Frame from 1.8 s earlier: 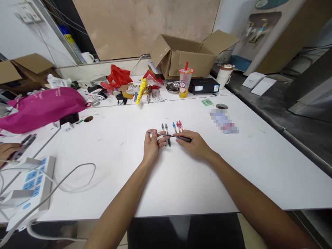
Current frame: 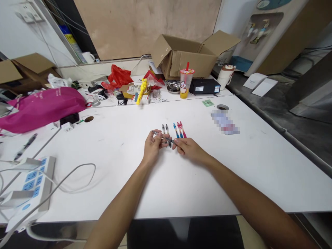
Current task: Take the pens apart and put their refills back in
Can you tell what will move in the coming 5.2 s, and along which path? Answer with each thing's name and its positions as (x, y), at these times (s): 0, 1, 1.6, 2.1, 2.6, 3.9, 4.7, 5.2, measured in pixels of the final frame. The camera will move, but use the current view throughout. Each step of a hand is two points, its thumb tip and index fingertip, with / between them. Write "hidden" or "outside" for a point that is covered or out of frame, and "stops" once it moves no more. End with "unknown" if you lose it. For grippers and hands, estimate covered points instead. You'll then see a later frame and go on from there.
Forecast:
black gel pen: (167, 140) (165, 139) (169, 140) (171, 133) stops
left hand: (162, 132)/(161, 134) (161, 133)/(155, 127) (158, 131)/(153, 125) (158, 135)/(159, 132) (159, 136)/(160, 136) (161, 136)/(159, 139) (158, 135)/(157, 139) (149, 133)/(149, 137)
right hand: (174, 140)/(175, 150) (174, 141)/(173, 152) (172, 149)/(180, 157) (172, 144)/(178, 149) (169, 145)/(165, 141) (173, 144)/(171, 145) (174, 144)/(171, 143) (179, 139)/(178, 137)

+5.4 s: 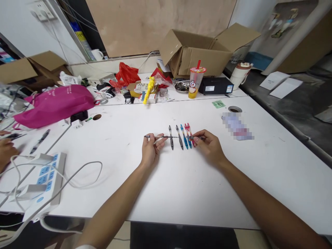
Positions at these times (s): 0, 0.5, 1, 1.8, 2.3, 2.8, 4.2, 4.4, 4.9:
black gel pen: (162, 136) (164, 138) (165, 137) (167, 141) (166, 139) (175, 143) (172, 143) stops
left hand: (153, 133)/(153, 137) (159, 133)/(158, 136) (156, 133)/(156, 136) (164, 136)/(163, 138) (161, 134)/(159, 137) (165, 137)/(163, 138) (166, 137)/(164, 140) stops
right hand: (194, 138)/(193, 137) (186, 142)/(195, 145) (188, 141)/(202, 144) (184, 144)/(193, 148) (189, 141)/(186, 142) (184, 147)/(180, 144) (183, 146)/(182, 147) (182, 146)/(182, 150) (181, 147)/(181, 152)

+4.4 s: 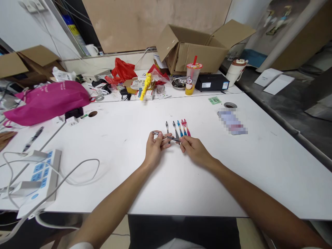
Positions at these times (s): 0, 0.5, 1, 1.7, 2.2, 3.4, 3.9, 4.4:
black gel pen: (168, 137) (166, 138) (166, 137) (163, 140) (166, 141) (174, 133) stops
left hand: (162, 132)/(161, 135) (163, 132)/(162, 134) (164, 133)/(161, 134) (161, 132)/(156, 126) (164, 132)/(159, 126) (169, 132)/(167, 127) (167, 130)/(164, 129) (168, 133)/(166, 133)
right hand: (178, 140)/(179, 145) (177, 142)/(178, 147) (175, 143)/(177, 150) (179, 142)/(178, 143) (173, 159)/(165, 152) (180, 146)/(171, 136) (177, 147)/(172, 134) (177, 142)/(179, 152)

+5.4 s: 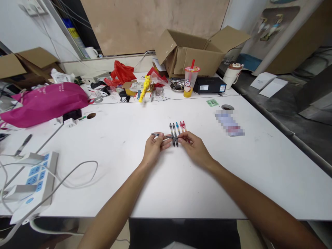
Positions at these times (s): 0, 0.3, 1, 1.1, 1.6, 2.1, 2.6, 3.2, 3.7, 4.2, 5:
black gel pen: (167, 136) (170, 137) (159, 132) (160, 133) (163, 134) (152, 133) (154, 133) (165, 136) (169, 134) (172, 138) (169, 136)
left hand: (164, 132)/(163, 135) (162, 132)/(164, 136) (151, 130)/(152, 132) (152, 130)/(153, 133) (158, 130)/(157, 133) (151, 129)/(152, 132) (154, 130)/(155, 131) (164, 132)/(162, 134) (160, 131)/(158, 132) (168, 134)/(166, 135) (165, 132)/(163, 135)
right hand: (179, 140)/(179, 137) (180, 140)/(178, 140) (195, 128)/(195, 128) (194, 128)/(192, 128) (183, 136)/(182, 138) (187, 133)/(186, 135) (186, 134)/(186, 135) (180, 139)/(179, 140) (183, 139)/(180, 135) (181, 142)/(177, 136) (181, 139)/(181, 142)

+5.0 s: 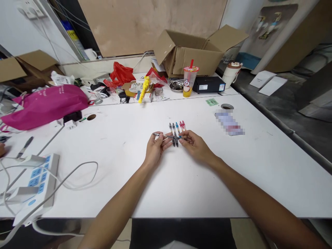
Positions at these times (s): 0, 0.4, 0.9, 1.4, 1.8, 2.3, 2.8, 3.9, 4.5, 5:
black gel pen: (168, 136) (169, 136) (169, 138) (164, 141) (166, 145) (164, 140) (164, 138) (160, 136) stops
left hand: (164, 132)/(162, 135) (165, 133)/(163, 135) (165, 134)/(162, 135) (160, 132)/(155, 127) (164, 135)/(162, 133) (164, 133)/(163, 131) (163, 122)/(163, 124) (164, 131)/(163, 135) (163, 131)/(164, 136) (155, 131)/(159, 134)
right hand: (181, 139)/(181, 142) (179, 140)/(182, 146) (177, 140)/(177, 151) (184, 136)/(181, 139) (175, 146)/(171, 138) (174, 142)/(170, 140) (182, 139)/(176, 133) (178, 140)/(178, 138) (177, 141)/(176, 137) (183, 137)/(181, 134)

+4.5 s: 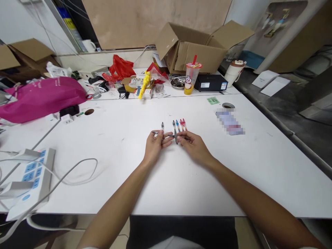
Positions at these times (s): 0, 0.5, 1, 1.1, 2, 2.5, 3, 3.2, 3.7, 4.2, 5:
black gel pen: (169, 135) (170, 133) (161, 131) (161, 132) (151, 131) (153, 130) (152, 130) (152, 130) (161, 131) (170, 134) (170, 135)
left hand: (163, 129)/(164, 133) (155, 128)/(159, 132) (151, 127)/(153, 131) (152, 127)/(154, 131) (149, 126)/(153, 129) (151, 124)/(153, 127) (151, 125)/(153, 128) (151, 125)/(152, 128) (157, 126)/(157, 130) (159, 127)/(157, 130) (166, 130)/(164, 131)
right hand: (178, 139)/(176, 135) (183, 135)/(181, 132) (189, 132)/(190, 130) (188, 132)/(186, 130) (187, 132)/(186, 133) (187, 132)/(186, 132) (187, 132)/(186, 132) (186, 132)/(185, 133) (185, 134)/(183, 135) (182, 138)/(180, 136) (180, 139)/(179, 137)

